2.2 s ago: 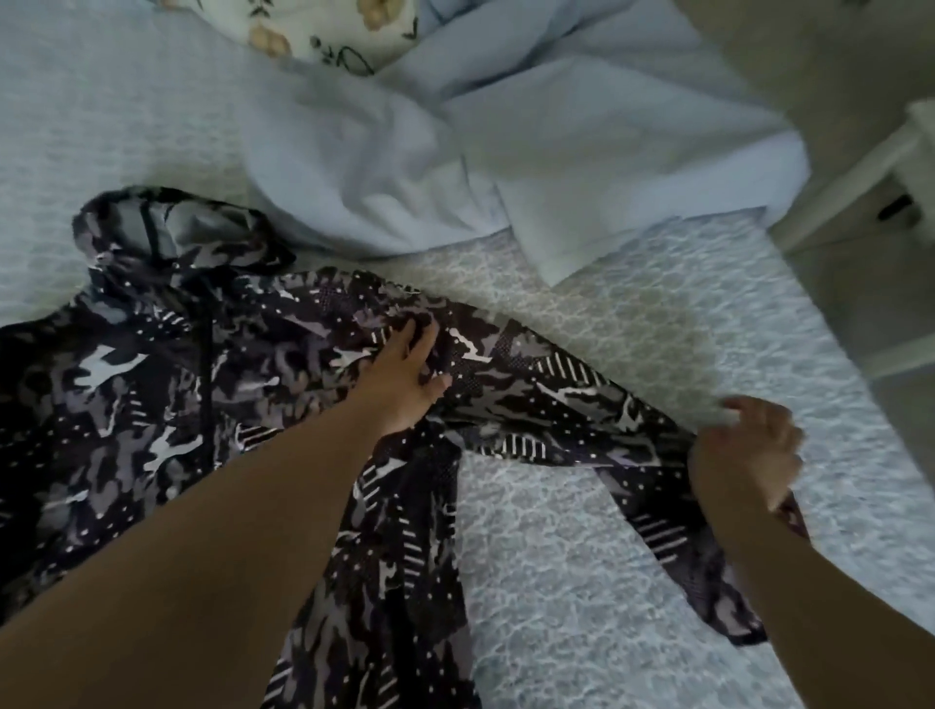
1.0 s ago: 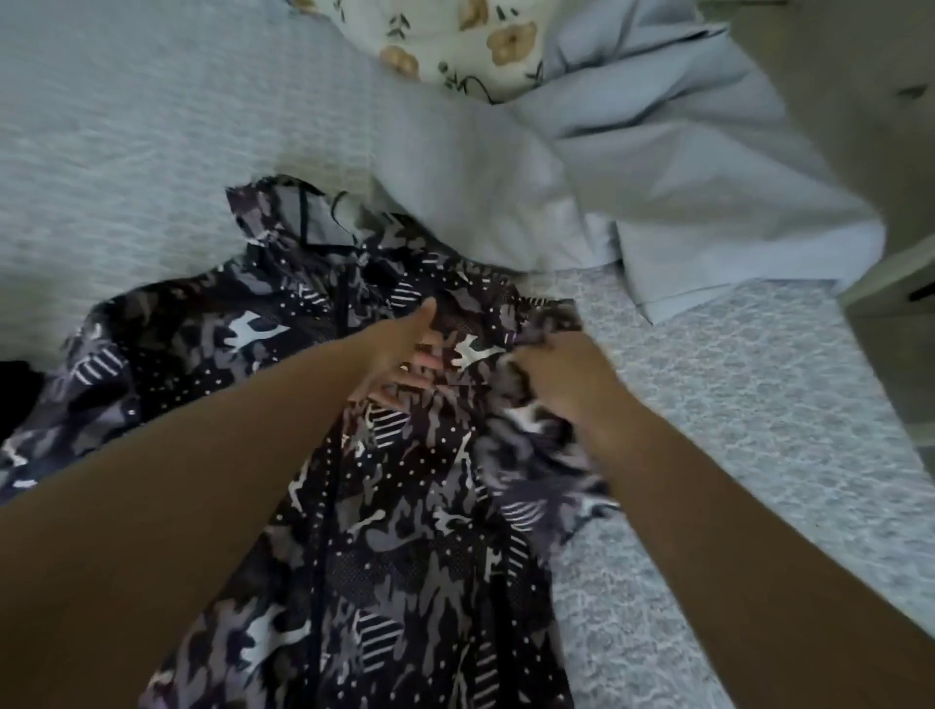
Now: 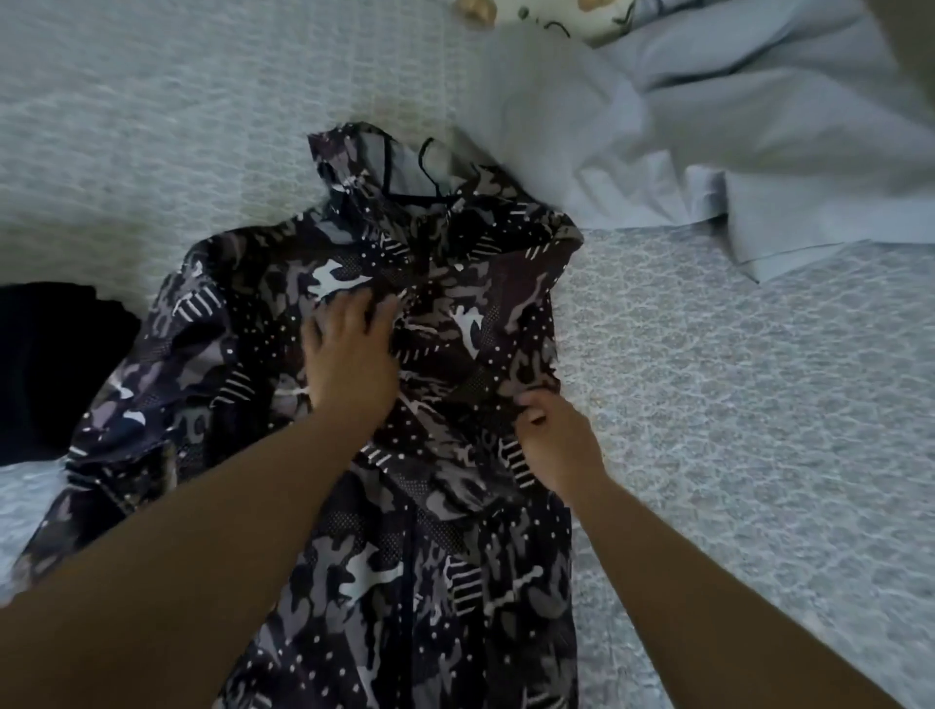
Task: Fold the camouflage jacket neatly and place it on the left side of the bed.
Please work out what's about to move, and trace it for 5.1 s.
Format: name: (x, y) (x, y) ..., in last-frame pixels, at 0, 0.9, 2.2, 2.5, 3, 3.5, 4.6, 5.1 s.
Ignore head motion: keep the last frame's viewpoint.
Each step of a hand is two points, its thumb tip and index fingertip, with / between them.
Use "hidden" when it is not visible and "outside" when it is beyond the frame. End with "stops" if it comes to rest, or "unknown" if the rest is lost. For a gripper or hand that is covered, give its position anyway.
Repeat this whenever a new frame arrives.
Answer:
camouflage hooded jacket: (409, 460) (386, 515) (395, 459) (387, 430) (387, 414) (408, 443) (352, 434) (357, 472)
left hand: (395, 352)/(391, 293) (337, 564)/(355, 536) (552, 394)/(568, 376) (492, 311)/(471, 280) (526, 401)/(540, 352) (458, 298)/(450, 301) (450, 402)/(440, 356) (213, 632)/(173, 611)
right hand: (522, 413)/(509, 399) (498, 696)/(504, 667) (550, 344)/(539, 362) (689, 307)/(685, 309) (728, 332)/(725, 348) (498, 320)/(474, 300) (456, 417)/(473, 371) (361, 625)/(363, 556)

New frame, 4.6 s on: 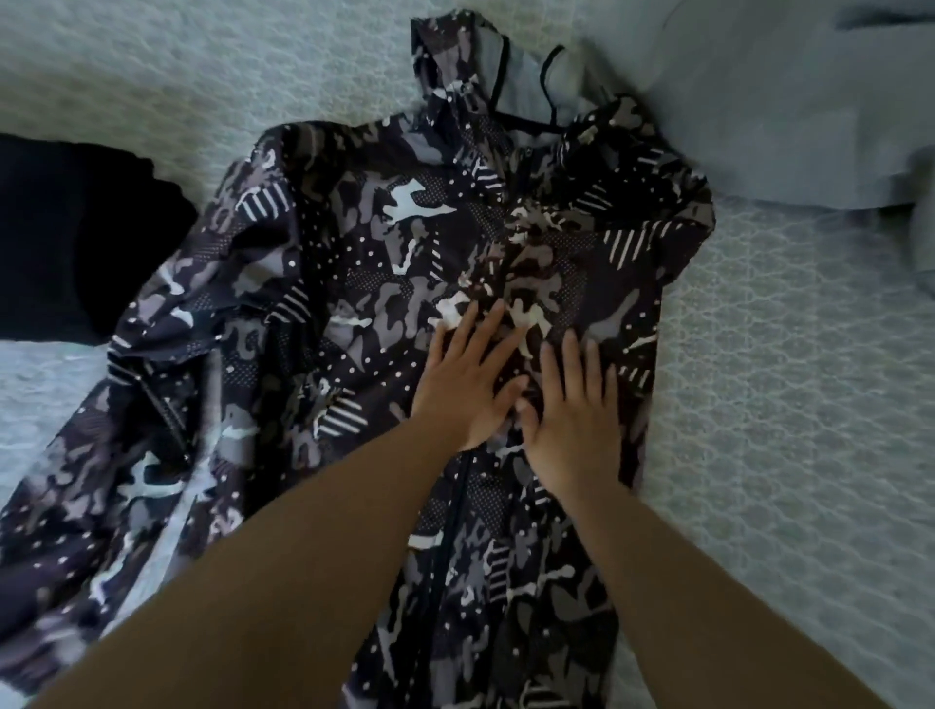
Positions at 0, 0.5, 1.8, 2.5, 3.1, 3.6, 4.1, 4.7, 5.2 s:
camouflage hooded jacket: (409, 380) (413, 424) (412, 448) (434, 446) (440, 420) (439, 451) (497, 411) (506, 391) (529, 405)
left hand: (524, 367)/(520, 312) (240, 557)/(202, 525) (146, 599)/(177, 598) (283, 549)/(273, 506) (108, 372)/(144, 383) (436, 294)/(456, 241) (497, 328)/(479, 278) (560, 303)/(526, 248) (632, 293)/(599, 242)
right hand: (526, 385)/(553, 337) (392, 584)/(403, 512) (297, 655)/(275, 578) (294, 491)/(279, 408) (286, 401)/(291, 335) (461, 262)/(440, 266) (583, 345)/(636, 335) (823, 328)/(879, 295) (823, 382)/(813, 393)

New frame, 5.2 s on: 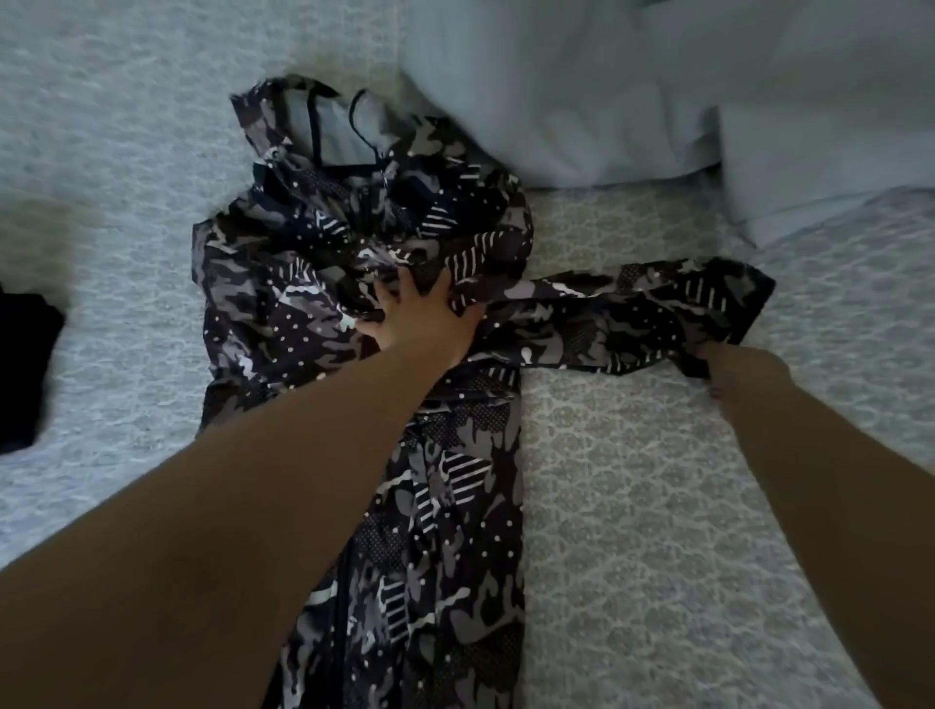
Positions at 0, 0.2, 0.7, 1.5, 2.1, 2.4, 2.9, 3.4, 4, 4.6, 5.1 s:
camouflage hooded jacket: (416, 431) (368, 376) (363, 370) (361, 434) (376, 425) (377, 402) (383, 434) (349, 486) (319, 553) (340, 549) (323, 557)
left hand: (484, 304)/(448, 261) (511, 357)/(563, 309) (649, 275)/(614, 303) (133, 329)/(142, 351) (365, 333)/(380, 317) (361, 344)/(337, 294) (359, 342)/(339, 294) (281, 703)/(255, 629) outside outside outside
right hand: (689, 347)/(689, 358) (735, 368)/(744, 378) (627, 330)/(635, 324) (333, 360)/(346, 305) (409, 345)/(418, 304) (407, 346)/(417, 305) (406, 352)/(420, 306) outside/(456, 646) outside outside outside

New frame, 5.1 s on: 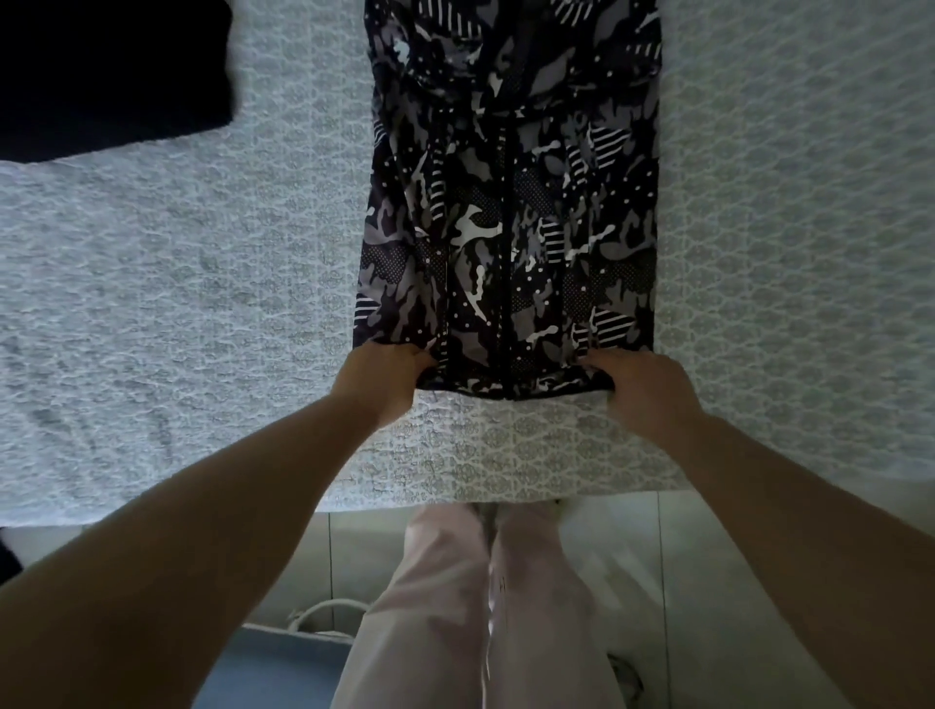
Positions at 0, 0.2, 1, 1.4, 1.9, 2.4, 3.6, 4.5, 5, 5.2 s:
camouflage hooded jacket: (508, 175) (509, 169) (511, 242) (508, 240) (510, 253) (507, 250) (496, 277) (489, 246) stops
left hand: (401, 367)/(441, 348) (391, 387)/(416, 397) (401, 277)/(392, 273) (445, 292)/(415, 248) (455, 346)/(454, 299) (410, 418)/(410, 359) (329, 260)/(330, 272) (332, 211)/(316, 218) (414, 241)/(361, 199) (414, 210)/(355, 184)
right hand: (596, 381)/(575, 353) (611, 399)/(604, 414) (640, 287)/(641, 293) (616, 283)/(646, 250) (571, 348)/(574, 308) (620, 432)/(609, 361) (646, 214)/(658, 220) (623, 193)/(649, 180) (572, 215)/(596, 186) (579, 184)/(608, 162)

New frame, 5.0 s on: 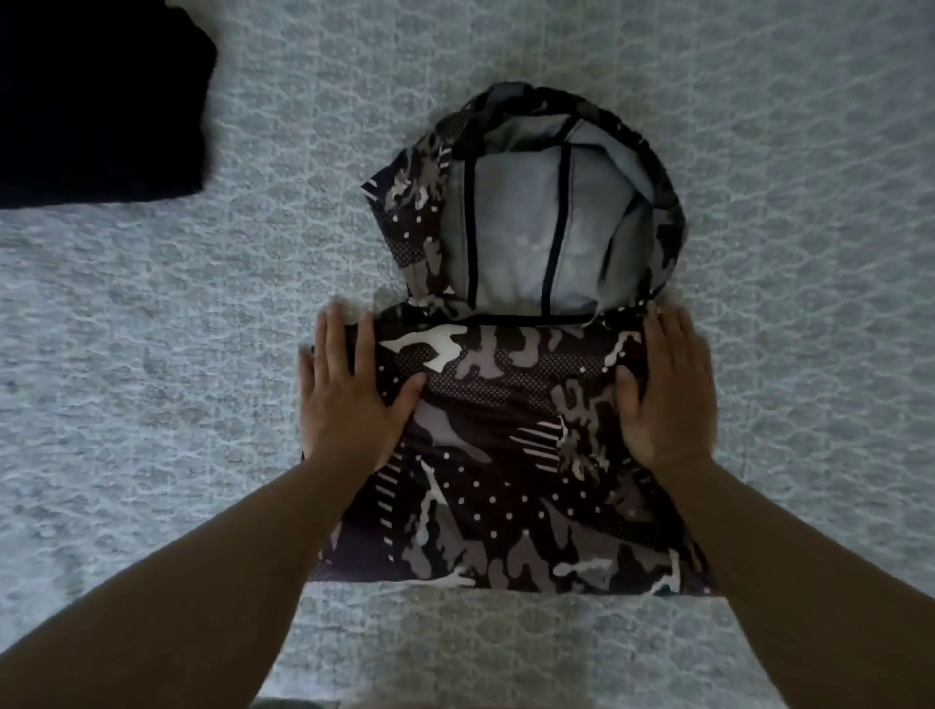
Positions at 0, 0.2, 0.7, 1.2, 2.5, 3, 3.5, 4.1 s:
camouflage hooded jacket: (511, 387) (534, 382) (601, 331) (564, 362) (527, 490) (534, 517) (527, 498) outside
left hand: (418, 370)/(357, 307) (423, 340)/(352, 286) (421, 124)/(435, 106) (396, 294)/(398, 294) (448, 580)/(499, 500) (519, 522)/(488, 397) (394, 467)/(336, 461) outside
right hand: (619, 360)/(648, 317) (636, 332)/(668, 295) (678, 118)/(669, 114) (668, 319)/(673, 304) (644, 616)/(634, 571) (603, 441)/(617, 366) (642, 471)/(667, 457) (319, 488)/(356, 480)

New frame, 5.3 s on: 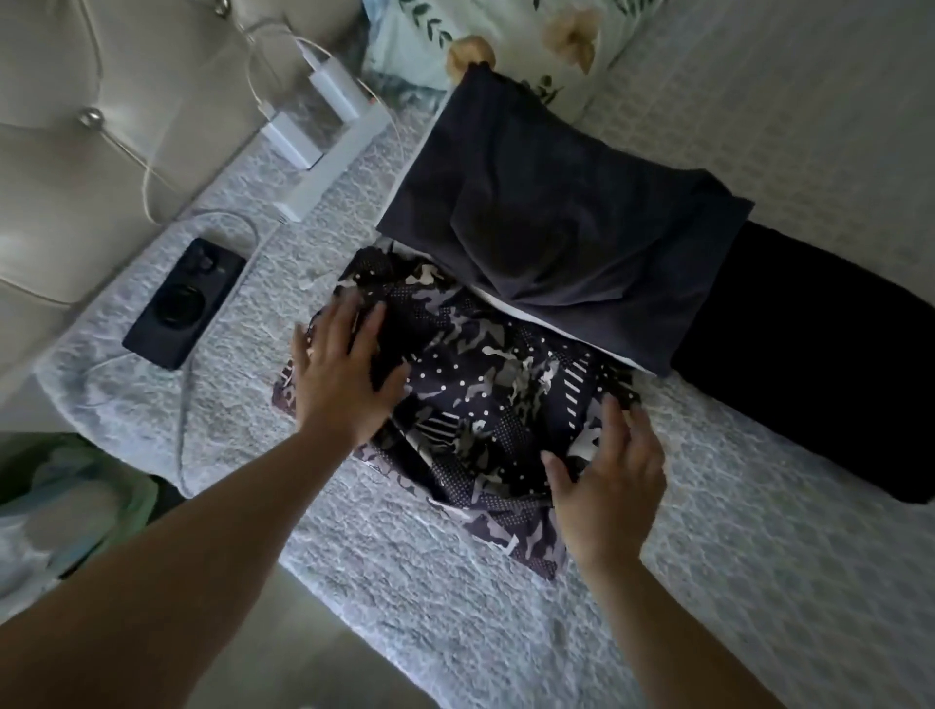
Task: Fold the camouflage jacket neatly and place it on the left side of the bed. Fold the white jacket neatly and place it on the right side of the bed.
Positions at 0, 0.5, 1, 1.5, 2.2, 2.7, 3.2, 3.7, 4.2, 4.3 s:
camouflage hooded jacket: (467, 402) (520, 425) outside hidden hidden hidden hidden hidden hidden hidden
left hand: (407, 359)/(375, 294) (480, 425)/(474, 352) outside unknown
right hand: (542, 445)/(608, 403) (577, 460)/(607, 398) outside unknown

